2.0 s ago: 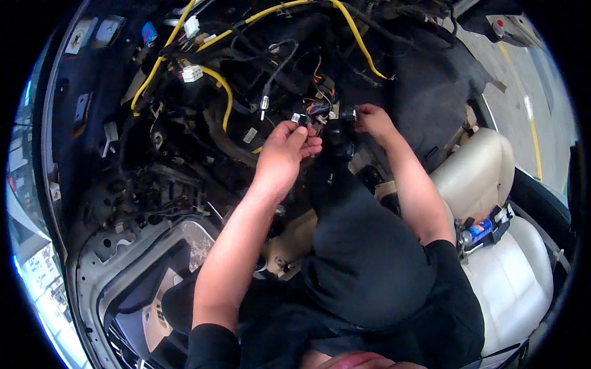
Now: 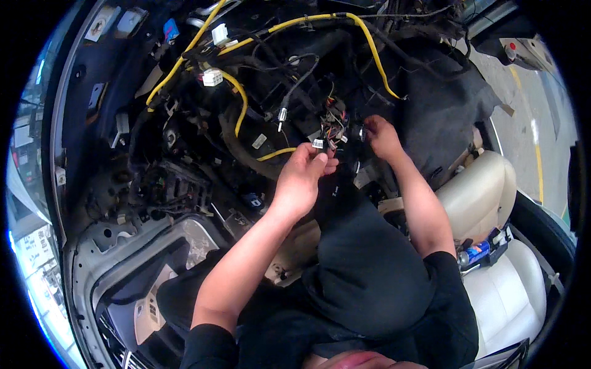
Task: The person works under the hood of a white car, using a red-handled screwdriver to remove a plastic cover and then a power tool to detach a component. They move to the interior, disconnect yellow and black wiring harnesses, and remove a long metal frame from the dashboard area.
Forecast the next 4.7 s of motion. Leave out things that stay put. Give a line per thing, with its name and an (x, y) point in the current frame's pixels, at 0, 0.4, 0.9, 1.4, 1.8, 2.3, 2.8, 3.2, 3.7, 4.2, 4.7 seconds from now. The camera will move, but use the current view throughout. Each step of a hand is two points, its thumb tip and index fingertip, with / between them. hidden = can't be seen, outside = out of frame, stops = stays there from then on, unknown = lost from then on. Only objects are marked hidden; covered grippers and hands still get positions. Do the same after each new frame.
yellow and black wiring harness: (268, 88) (265, 84) (265, 79) (261, 76) (258, 73) (254, 78) (224, 76) stops
left hand: (323, 153)/(328, 151) (340, 100)/(336, 95) (337, 110)/(322, 92) (342, 75)/(323, 62) (354, 95)/(328, 68) (282, 153)/(290, 139) (167, 61)/(161, 64) (210, 28)/(220, 21) (214, 17)/(221, 6) (215, 12)/(222, 10) (202, 15)/(209, 15)
right hand: (367, 131)/(367, 126) (372, 128)/(369, 117) (332, 84)/(332, 77) (336, 90)/(334, 67) (334, 94)/(335, 77) (324, 81)/(323, 66) (365, 103)/(354, 91) outside outside outside (205, 1)/outside

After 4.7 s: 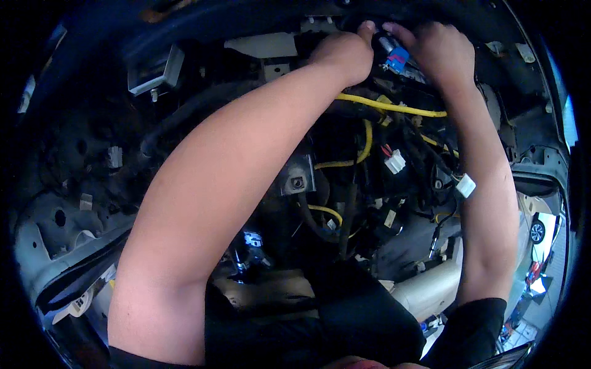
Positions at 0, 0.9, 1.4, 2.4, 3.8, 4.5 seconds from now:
pipe with blue wrapped end: (397, 60) (397, 60) (397, 60) (411, 100) stops
left hand: (368, 33)/(355, 32) (359, 43)/(358, 38) (359, 39)/(355, 38) (390, 81)/(354, 64) (357, 58)/(358, 17) (349, 45)/(335, 45)
right hand: (390, 29)/(423, 48) (387, 22)/(414, 35) (386, 22)/(406, 35) (406, 61)/(408, 52) (391, 22)/(404, 34) (397, 37)/(413, 38)

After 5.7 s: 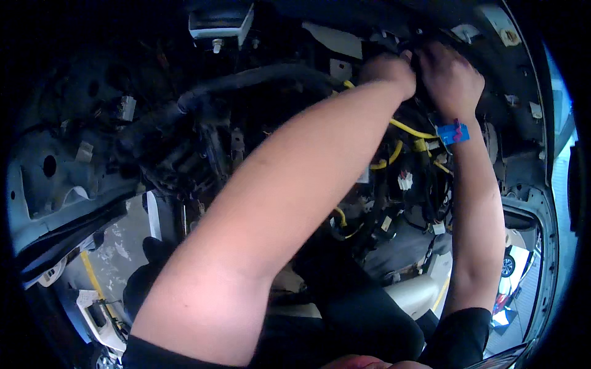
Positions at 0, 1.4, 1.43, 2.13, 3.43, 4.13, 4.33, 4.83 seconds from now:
left hand: (405, 64)/(401, 54) (402, 57)/(397, 50) (403, 56)/(395, 51) (423, 61)/(396, 64) (386, 176)/(399, 149) (349, 225)/(367, 194) (344, 221)/(361, 190) (349, 199)/(369, 172)
right hand: (423, 52)/(429, 49) (426, 52)/(440, 61) (428, 53)/(442, 61) (438, 85)/(435, 68) (410, 270)/(406, 261) (395, 243)/(395, 229) (396, 244)/(395, 230) (412, 244)/(411, 234)

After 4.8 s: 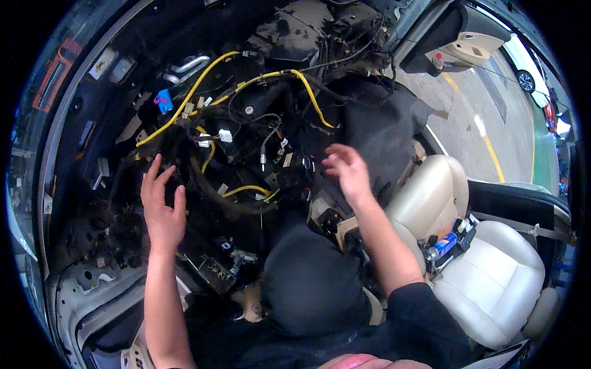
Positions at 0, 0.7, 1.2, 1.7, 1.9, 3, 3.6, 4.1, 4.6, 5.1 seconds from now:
left hand: (178, 189)/(171, 168) (186, 187)/(181, 167) (190, 187)/(185, 169) (191, 185)/(187, 168) (190, 185)/(187, 170) (192, 183)/(189, 171) (193, 183)/(190, 171) (194, 184)/(190, 173) (190, 188)/(188, 177) (197, 210)/(196, 197)
right hand: (334, 153)/(333, 145) (380, 59)/(378, 59) (379, 15)/(373, 19) (380, 18)/(375, 22) outside/(371, 1) (330, 12)/(336, 10) (326, 67)/(330, 61) (300, 115)/(304, 105) (298, 143)/(291, 131) (272, 127)/(280, 111)

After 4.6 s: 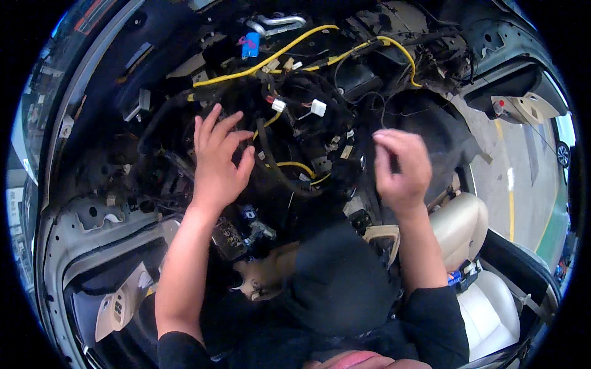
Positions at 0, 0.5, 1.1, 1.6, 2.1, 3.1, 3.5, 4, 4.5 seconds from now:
yellow and black wiring harness: (295, 95) (296, 93) (296, 96) (295, 96) (296, 93) (279, 87) (281, 78) stops
left hand: (246, 150)/(248, 137) (248, 175)/(252, 161) (257, 170)/(262, 156) (259, 175)/(263, 160) (268, 174)/(273, 159) (243, 26)/(251, 31) (247, 25)/(230, 47) (248, 39)/(245, 30) (233, 43)/(223, 34)
right hand: (378, 143)/(378, 130) (351, 116)/(362, 103) (376, 105)/(376, 99) (366, 128)/(374, 115) (355, 121)/(358, 107) (344, 70)/(347, 62) (328, 18)/(331, 14) (311, 9)/(310, 6) (267, 32)/(273, 33)

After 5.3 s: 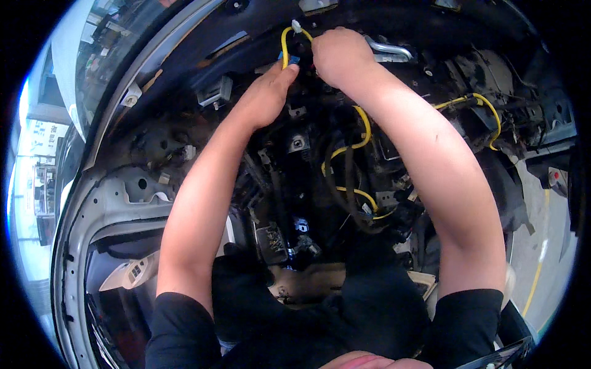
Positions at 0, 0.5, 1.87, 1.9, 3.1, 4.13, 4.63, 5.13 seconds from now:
yellow and black wiring harness: (362, 120) (358, 120) (363, 135) (363, 136) (355, 129) hidden hidden hidden
left hand: (291, 65)/(287, 61) (313, 88)/(312, 85) (249, 214)/(250, 197) (253, 221)/(255, 204) (209, 262)/(206, 255) (224, 293)/(221, 286) (198, 298)/(196, 294) (202, 294)/(200, 289)
right hand: (326, 60)/(326, 52) (347, 81)/(351, 79) (359, 233)/(366, 205) (362, 234)/(369, 205) (378, 223)/(383, 213) (180, 275)/(170, 262) unknown

